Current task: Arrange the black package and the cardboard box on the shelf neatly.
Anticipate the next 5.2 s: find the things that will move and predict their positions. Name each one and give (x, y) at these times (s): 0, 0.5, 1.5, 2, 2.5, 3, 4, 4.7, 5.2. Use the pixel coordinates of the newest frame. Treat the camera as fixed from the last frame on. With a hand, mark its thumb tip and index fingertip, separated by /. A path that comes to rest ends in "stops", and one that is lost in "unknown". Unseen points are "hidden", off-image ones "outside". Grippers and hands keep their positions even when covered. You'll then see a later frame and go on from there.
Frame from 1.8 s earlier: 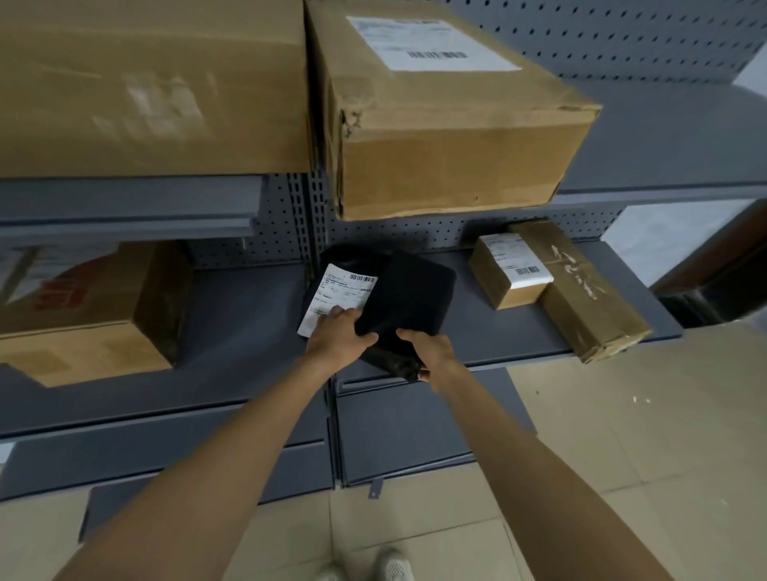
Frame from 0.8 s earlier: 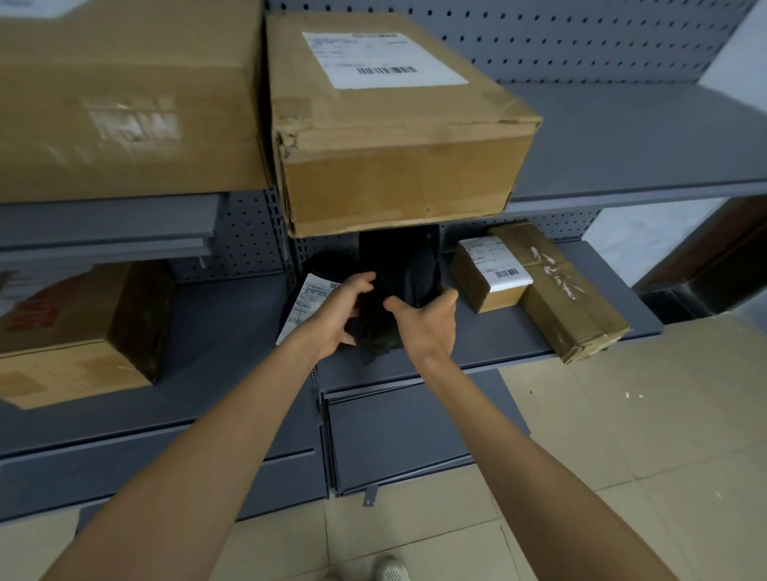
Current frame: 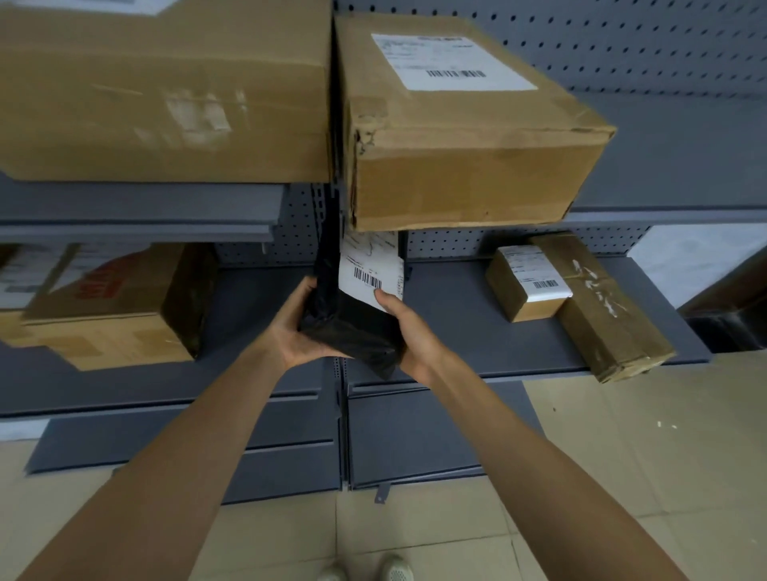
larger black plastic package: (356, 294) (307, 301) (245, 301) (239, 299) (232, 300) stops
smaller black plastic package: (354, 299) (354, 299) (354, 299) (354, 299) (356, 304) (345, 307) (309, 303) (327, 307) (327, 307)
small cardboard box with white label: (529, 283) (529, 283) (529, 283) (529, 283) (529, 283) (529, 283) (529, 283) (526, 280) (492, 275)
left hand: (334, 287)/(370, 297) (248, 284)/(290, 302) (212, 329)/(207, 336) (212, 329)/(178, 339) (335, 319)/(327, 309) (333, 312)/(311, 307) (352, 281)/(340, 255) (526, 279)/(517, 285) (491, 282)/(470, 282)
right hand: (372, 292)/(361, 304) (319, 313)/(338, 308) (245, 311)/(263, 312) (272, 280)/(282, 274) (371, 311)/(374, 317) (354, 313)/(365, 311) (402, 280)/(402, 281) (548, 286)/(554, 292) (510, 296)/(524, 283)

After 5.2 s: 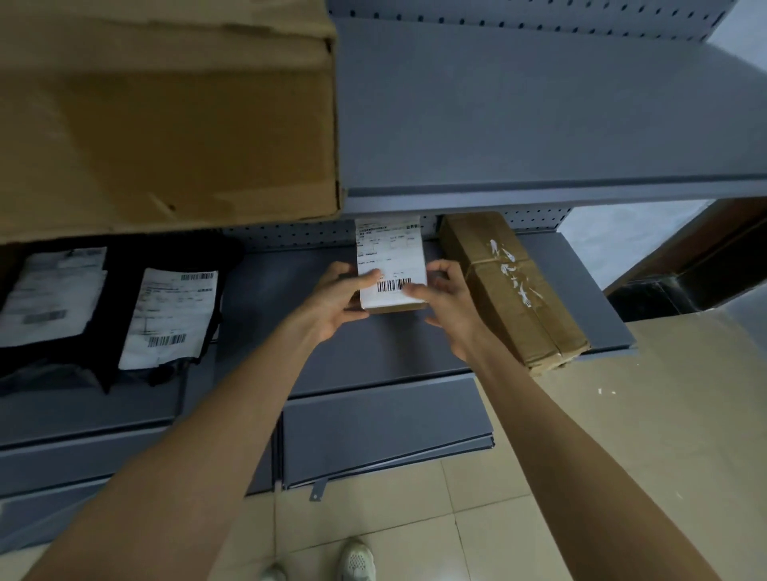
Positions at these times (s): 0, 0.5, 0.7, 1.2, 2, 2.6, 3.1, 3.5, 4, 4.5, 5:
small cardboard box with white label: (391, 264) (387, 260) (397, 260) (407, 278) (328, 272) (256, 262) stops
long taped cardboard box: (513, 287) (513, 287) (513, 287) (513, 287) (513, 287) (513, 287) (513, 287) (513, 287) (505, 289) (469, 293) (452, 289)
left hand: (382, 275)/(366, 273) (368, 279)/(366, 268) (376, 282)/(376, 271) (391, 276)/(379, 271) (246, 284)/(245, 261) (171, 293)/(159, 256) (200, 285)/(190, 251) (336, 254)/(339, 230) (490, 302)/(468, 289) (452, 296)/(446, 290) (479, 259)/(456, 276)
right hand: (403, 291)/(423, 273) (387, 300)/(420, 260) (399, 299)/(435, 262) (425, 292)/(423, 286) (341, 272)/(352, 282) (256, 256)/(276, 268) (270, 253)/(293, 271) (436, 246)/(441, 246) (537, 304)/(554, 304) (491, 301)/(507, 305) (435, 296)/(469, 275)

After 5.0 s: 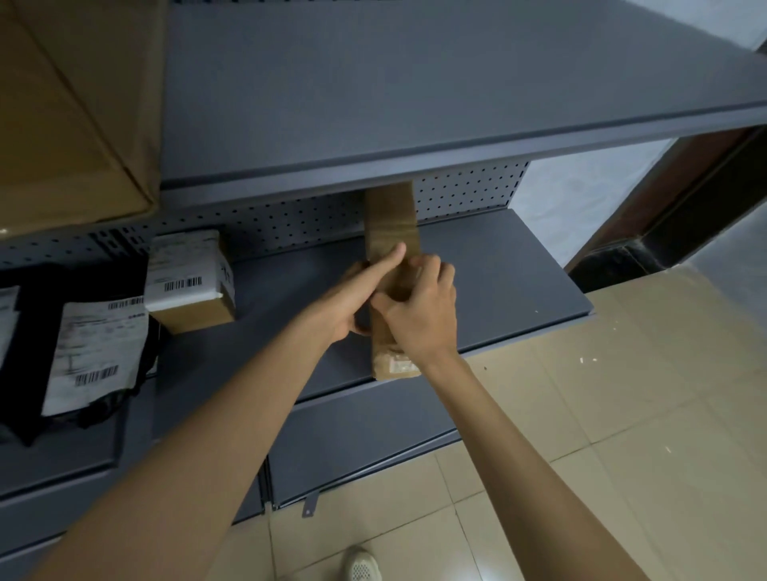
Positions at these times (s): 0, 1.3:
long taped cardboard box: (394, 280) (292, 311)
left hand: (410, 245)/(398, 266) (256, 323)/(265, 322)
right hand: (373, 290)/(408, 262) (312, 311)/(315, 314)

